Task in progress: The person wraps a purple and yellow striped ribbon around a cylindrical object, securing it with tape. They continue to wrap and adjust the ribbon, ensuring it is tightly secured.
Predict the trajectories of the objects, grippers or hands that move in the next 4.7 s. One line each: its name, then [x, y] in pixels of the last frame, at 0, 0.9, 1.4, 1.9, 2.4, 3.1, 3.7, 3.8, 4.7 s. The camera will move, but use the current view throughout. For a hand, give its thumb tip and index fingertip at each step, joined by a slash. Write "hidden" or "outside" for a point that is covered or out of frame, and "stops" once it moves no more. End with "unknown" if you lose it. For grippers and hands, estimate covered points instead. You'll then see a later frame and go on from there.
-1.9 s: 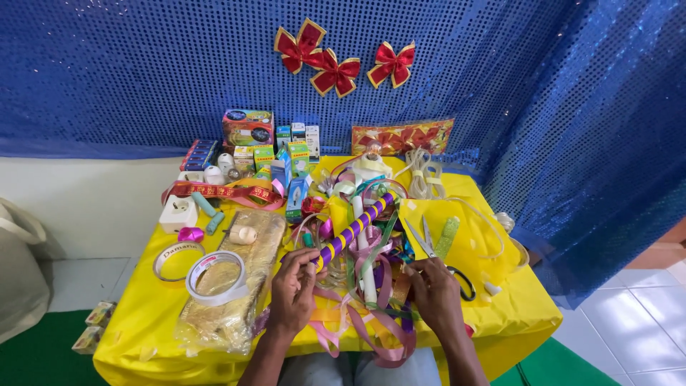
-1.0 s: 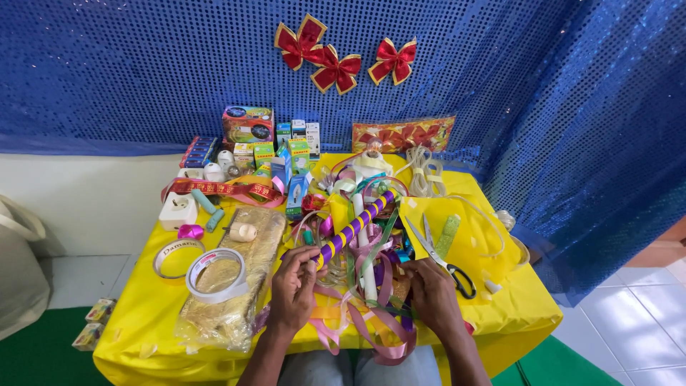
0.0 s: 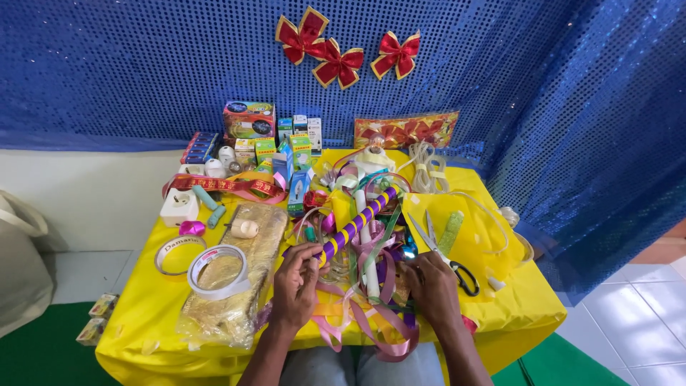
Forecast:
purple and yellow ribbon-wrapped tube: [354, 227] [355, 226] [357, 225] [356, 226] [359, 227] [363, 234] [363, 234] [363, 234] [367, 231]
left hand: [318, 264]/[321, 248] [312, 261]/[321, 248] [313, 260]/[320, 247] [317, 262]/[321, 250] [327, 265]/[327, 252] [393, 288]/[394, 267] [406, 261]/[405, 274] [411, 264]/[407, 273] [384, 264]/[387, 259]
right hand: [406, 265]/[406, 262] [403, 277]/[404, 280] [414, 275]/[413, 278] [428, 274]/[423, 281] [423, 291]/[420, 302] [415, 299]/[412, 305] [424, 298]/[421, 301] [416, 304]/[411, 306] [437, 302]/[430, 307]

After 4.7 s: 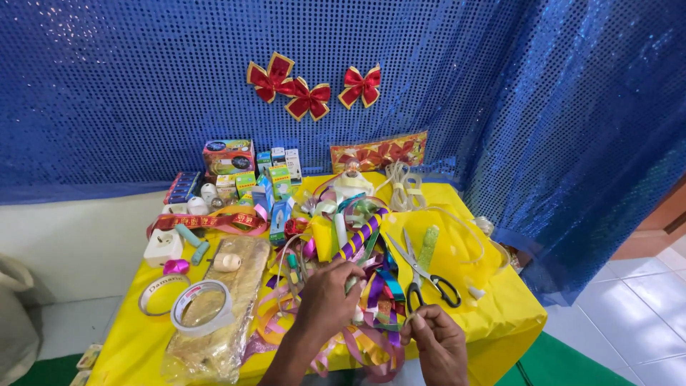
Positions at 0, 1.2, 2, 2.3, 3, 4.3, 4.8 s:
purple and yellow ribbon-wrapped tube: [345, 253] [342, 256] [345, 253] [350, 256] [350, 260] [327, 237] [397, 247]
left hand: [361, 284]/[363, 279] [312, 297]/[311, 293] [317, 312]/[312, 291] [327, 323]/[317, 313] [322, 333]/[323, 315] [282, 297]/[276, 286] [345, 322]/[343, 311]
right hand: [416, 317]/[410, 321] [380, 300]/[378, 308] [246, 288]/[251, 290] [226, 300]/[231, 301] [221, 308]/[229, 301] [346, 284]/[343, 281] [366, 275]/[372, 258]

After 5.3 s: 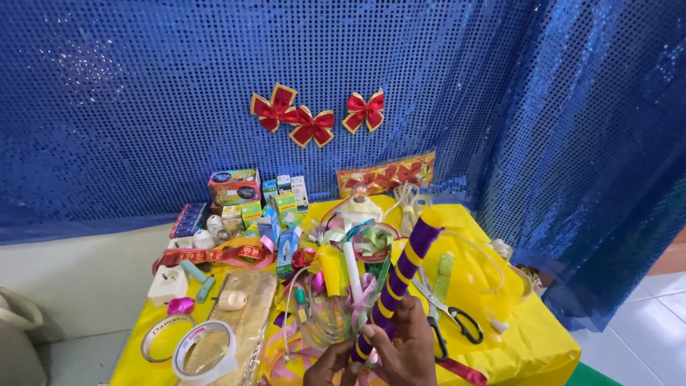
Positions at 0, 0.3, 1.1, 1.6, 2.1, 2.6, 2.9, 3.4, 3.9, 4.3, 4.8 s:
purple and yellow ribbon-wrapped tube: [399, 281] [387, 278] [337, 312] [338, 293] [342, 308] [334, 314] [334, 316] [338, 299] [327, 305] [328, 309] [332, 310]
left hand: [358, 357]/[359, 339] [353, 351]/[357, 332] [325, 333]/[312, 300] [346, 291]/[323, 271] [349, 307]/[345, 288] [349, 305]/[345, 288] [347, 310]/[343, 291] [340, 295]/[334, 284] [335, 295]/[333, 281] [343, 298]/[349, 299] [343, 299]/[345, 297]
right hand: [364, 325]/[383, 305] [364, 325]/[378, 295] [330, 350]/[347, 330] [333, 348]/[339, 327] [377, 301]/[376, 290] [356, 291]/[354, 291] [352, 296]/[356, 293] [356, 296]/[361, 261] [349, 294]/[347, 293] [357, 298]/[360, 303] [360, 315]/[355, 304]

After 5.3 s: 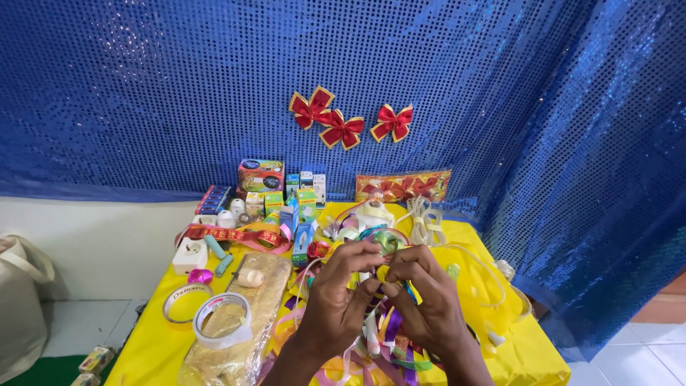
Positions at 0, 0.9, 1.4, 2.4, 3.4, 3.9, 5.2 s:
purple and yellow ribbon-wrapped tube: [362, 283] [357, 283] [360, 289] [373, 296] [344, 292] [340, 292] [330, 289]
left hand: [374, 279]/[383, 259] [370, 276]/[371, 279] [367, 281]/[376, 276] [395, 308]/[379, 279] [391, 321]/[395, 299] [389, 321]/[401, 305] [369, 324]/[371, 310]
right hand: [387, 282]/[392, 281] [385, 275]/[382, 276] [383, 285]/[384, 283] [393, 279]/[408, 280] [397, 332]/[397, 316] [392, 336]/[395, 323] [388, 338]/[384, 332]

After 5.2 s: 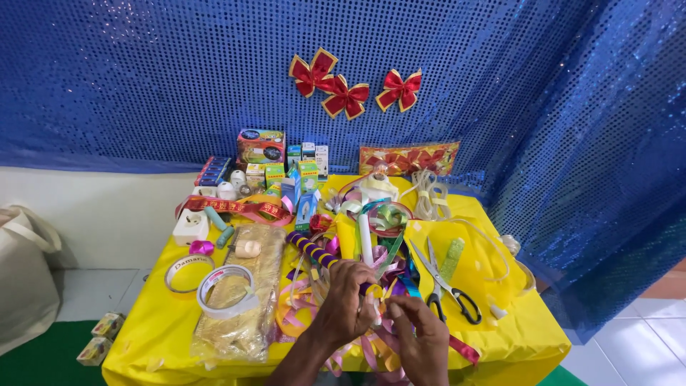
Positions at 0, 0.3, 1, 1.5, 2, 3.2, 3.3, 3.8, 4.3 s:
left hand: [372, 298]/[373, 283] [372, 300]/[373, 285] [364, 304]/[368, 288] [359, 297]/[363, 285] [356, 299]/[359, 287] [349, 307]/[359, 293] [352, 307]/[358, 294] [360, 303]/[359, 291] [365, 299]/[363, 290]
right hand: [391, 311]/[387, 306] [379, 311]/[377, 305] [369, 306]/[366, 302] [375, 313]/[365, 301] [369, 300]/[365, 296] [368, 305]/[360, 306] [368, 302]/[360, 305] [363, 307]/[361, 303] [368, 314]/[363, 305]

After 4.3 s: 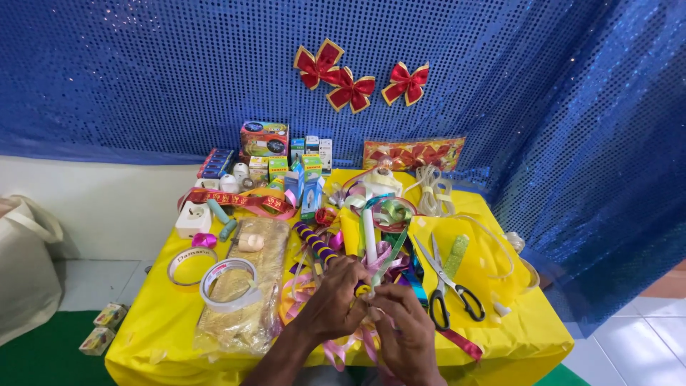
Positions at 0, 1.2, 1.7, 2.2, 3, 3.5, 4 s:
right hand: [373, 308]/[368, 300] [370, 293]/[378, 287] [371, 306]/[372, 292] [369, 306]/[371, 288] [370, 295]/[373, 285] [381, 299]/[378, 290] [376, 302]/[372, 287]

